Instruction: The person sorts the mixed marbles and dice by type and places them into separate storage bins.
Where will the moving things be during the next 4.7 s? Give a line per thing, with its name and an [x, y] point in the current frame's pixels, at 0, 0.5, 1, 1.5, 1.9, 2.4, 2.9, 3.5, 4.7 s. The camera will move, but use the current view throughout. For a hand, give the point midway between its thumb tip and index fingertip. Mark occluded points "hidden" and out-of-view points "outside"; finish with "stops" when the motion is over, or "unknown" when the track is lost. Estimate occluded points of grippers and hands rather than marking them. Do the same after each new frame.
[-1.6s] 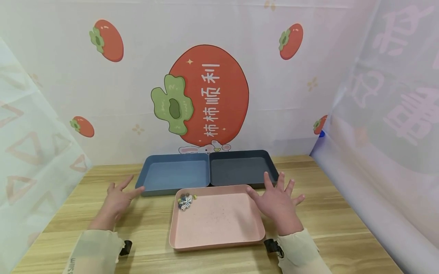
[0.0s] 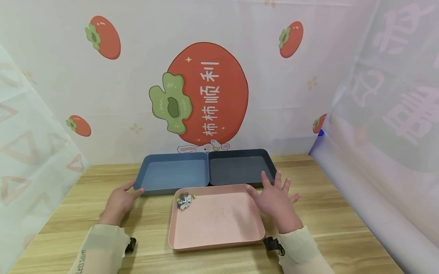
right hand: [256, 179] [264, 151] [238, 149] [201, 171] [189, 195] [188, 207] [188, 208] [188, 209] [196, 209]

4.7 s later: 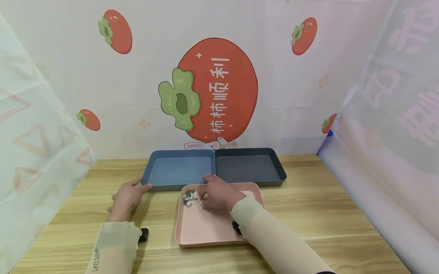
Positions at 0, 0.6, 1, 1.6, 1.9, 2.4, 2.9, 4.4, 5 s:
white die: [202, 202] [203, 202] [202, 199] [201, 196] [201, 196] [202, 193] [208, 178] [253, 154] [248, 171]
right hand: [202, 206] [203, 205] [202, 202] [201, 199] [201, 198] [201, 194] [207, 179] [252, 155] [253, 149]

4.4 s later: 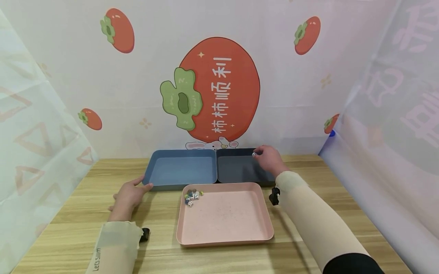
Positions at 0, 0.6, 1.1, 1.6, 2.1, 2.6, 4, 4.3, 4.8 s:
white die: [254, 155] [249, 171] stops
right hand: [254, 155] [255, 149] [255, 147] [252, 140] [218, 158] [203, 184] [201, 196] stops

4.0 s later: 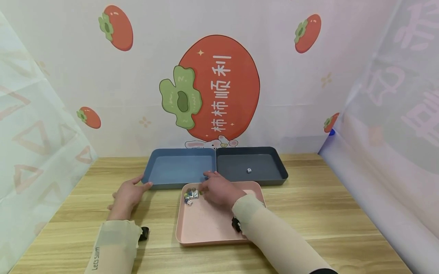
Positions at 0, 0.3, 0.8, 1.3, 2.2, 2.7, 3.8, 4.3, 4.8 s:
yellow-green glass marble: [202, 193] [203, 193] [204, 193] [204, 194] [201, 189] [210, 164] [212, 169] stops
right hand: [200, 195] [202, 197] [202, 198] [203, 198] [200, 192] [208, 165] [210, 150] [213, 150] [214, 150]

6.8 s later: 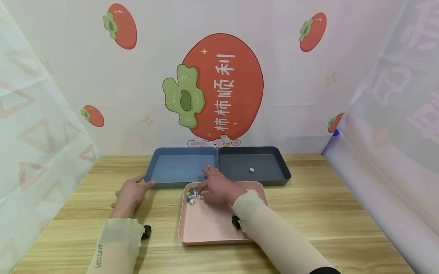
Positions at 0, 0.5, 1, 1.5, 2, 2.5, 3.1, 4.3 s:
white die: [201, 196] [204, 198] [206, 197] [207, 197] [208, 198] [207, 194] [214, 170] [247, 163]
right hand: [201, 198] [204, 202] [206, 202] [208, 201] [208, 201] [208, 199] [213, 173] [249, 149]

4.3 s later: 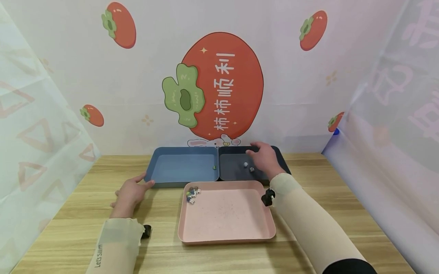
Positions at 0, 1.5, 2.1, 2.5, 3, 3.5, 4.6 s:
right hand: [249, 148] [219, 157] [194, 189] [193, 193] [191, 193] [190, 193] [195, 183]

